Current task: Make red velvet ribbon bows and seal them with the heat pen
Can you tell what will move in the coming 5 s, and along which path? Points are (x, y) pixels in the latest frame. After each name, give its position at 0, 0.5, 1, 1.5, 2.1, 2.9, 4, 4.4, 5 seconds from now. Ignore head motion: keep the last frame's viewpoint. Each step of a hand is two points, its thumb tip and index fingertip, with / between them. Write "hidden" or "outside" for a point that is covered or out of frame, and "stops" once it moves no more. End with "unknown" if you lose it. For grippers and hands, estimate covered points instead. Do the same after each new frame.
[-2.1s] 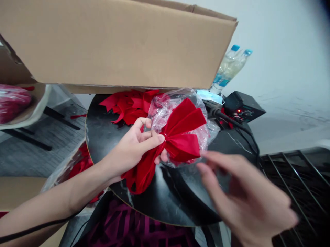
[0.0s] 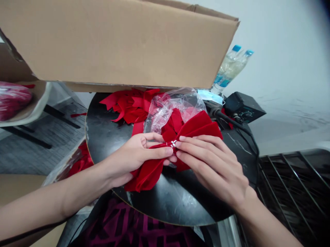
red velvet ribbon bow: (173, 145) (169, 132) (172, 136) (173, 137) (173, 136) (169, 145) (170, 150) (170, 138) (169, 149)
left hand: (176, 150)/(170, 143) (172, 132)/(168, 133) (177, 140)/(174, 136) (176, 142)/(172, 137) (175, 138)/(167, 132) (175, 150)/(172, 135) (173, 152)/(173, 137) (170, 138)/(167, 128) (171, 156)/(169, 137)
right hand: (187, 164)/(176, 159) (188, 161)/(184, 156) (179, 144)/(179, 144) (177, 144)/(177, 143) (176, 144)/(175, 143) (173, 140)/(175, 141) (181, 158)/(170, 156) (184, 169)/(174, 164) (181, 160)/(174, 156)

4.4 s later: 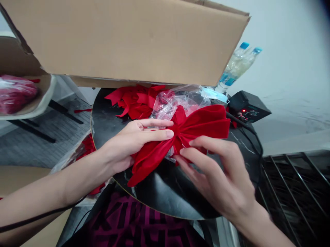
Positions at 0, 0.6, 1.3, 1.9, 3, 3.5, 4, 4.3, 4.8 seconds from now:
red velvet ribbon bow: (175, 133) (174, 144) (175, 148) (177, 147) (174, 126) (177, 123) (177, 121) (186, 128) (180, 131)
left hand: (176, 133)/(172, 123) (176, 150)/(174, 132) (174, 159)/(181, 142) (177, 152)/(179, 148) (176, 124)/(173, 120) (178, 119)/(172, 115) (181, 114)/(170, 104) (190, 124)/(179, 110) (182, 129)/(174, 117)
right hand: (189, 163)/(180, 157) (186, 154)/(179, 150) (180, 149)/(177, 149) (181, 142)/(177, 144) (175, 138)/(173, 133) (178, 134)/(175, 136) (199, 183)/(196, 180) (187, 140)/(182, 135) (193, 155)/(195, 151)

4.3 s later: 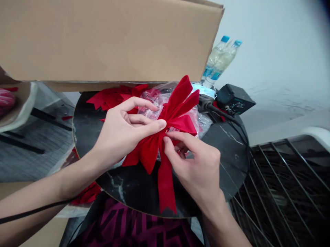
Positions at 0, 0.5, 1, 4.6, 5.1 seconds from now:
black heat pen: (212, 108) (212, 108) (212, 108) (208, 139) (208, 144)
left hand: (168, 124)/(157, 110) (162, 129)/(154, 117) (167, 132)/(171, 130) (169, 132)/(175, 127) (169, 134)/(175, 127)
right hand: (167, 140)/(163, 135) (175, 155)/(176, 150) (210, 131)/(206, 146) (197, 149)/(201, 141) (193, 155)/(194, 140)

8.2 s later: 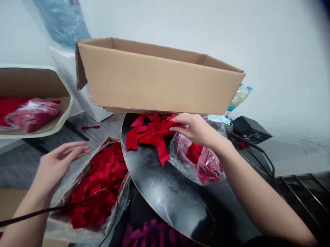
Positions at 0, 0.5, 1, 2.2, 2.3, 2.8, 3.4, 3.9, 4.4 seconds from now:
red velvet ribbon bow: (165, 128) (220, 96) outside (213, 143) (212, 146) (198, 158) (199, 161) stops
short red velvet strip: hidden hidden hidden hidden hidden (199, 138) (212, 135) (202, 139) (198, 139)
left hand: (83, 146)/(84, 145) (144, 143)/(146, 134) (144, 132)/(151, 121) (211, 146)/(198, 123) (206, 150)/(193, 119) (193, 159)/(193, 145) (215, 138)/(208, 135) (207, 126)/(202, 134) (207, 136)/(205, 129)
right hand: (171, 129)/(169, 128) (224, 72)/(218, 76) outside (212, 136)/(208, 135) (202, 145)/(197, 140) (200, 149)/(194, 148) (218, 140)/(217, 141) (211, 142)/(209, 141) (203, 142)/(197, 142)

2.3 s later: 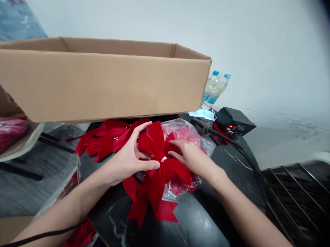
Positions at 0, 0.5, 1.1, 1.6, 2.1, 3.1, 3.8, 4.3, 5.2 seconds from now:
red velvet ribbon bow: (162, 161) (157, 172) (158, 176) (158, 176) (158, 176) (158, 176) (158, 176) (174, 185) (194, 183)
short red velvet strip: hidden (170, 142) (172, 141) (164, 147) (163, 145) (175, 145) (177, 162) (176, 209) (190, 179)
left hand: (160, 164)/(151, 124) (156, 172)/(157, 154) (174, 145)/(171, 141) (164, 132)/(163, 141) (165, 145)/(165, 135) (171, 148)/(171, 140) (169, 172)/(178, 155) (179, 194)/(180, 180) (198, 182)/(194, 171)
right hand: (172, 150)/(169, 144) (170, 155)/(165, 154) (180, 147)/(179, 149) (178, 147)/(175, 147) (173, 147)/(168, 147) (180, 147)/(183, 141) (185, 164)/(183, 166) (183, 217)/(179, 217) (197, 191)/(192, 192)

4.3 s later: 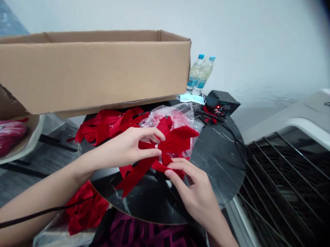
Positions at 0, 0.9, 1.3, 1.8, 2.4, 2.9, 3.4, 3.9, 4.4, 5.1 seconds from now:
red velvet ribbon bow: (159, 148) (176, 146) (174, 142) (174, 141) (176, 144) (178, 146) (180, 149) (177, 156) (177, 158) (163, 144)
short red velvet strip: (162, 167) (173, 144) (172, 142) (174, 143) (177, 144) (178, 147) (180, 152) hidden hidden hidden
left hand: (162, 153)/(165, 145) (179, 145)/(177, 139) (178, 145)/(170, 148) (172, 136)/(170, 138) (174, 139)/(170, 135) (177, 147)/(176, 145) (177, 156)/(171, 142) (175, 159)/(175, 156) (180, 156)/(175, 156) (165, 143)/(158, 142)
right hand: (168, 172)/(165, 172) (178, 150)/(175, 154) (176, 147)/(174, 151) (175, 147)/(177, 147) (181, 150)/(184, 152) (184, 151)/(187, 155) (184, 159)/(185, 159) unknown

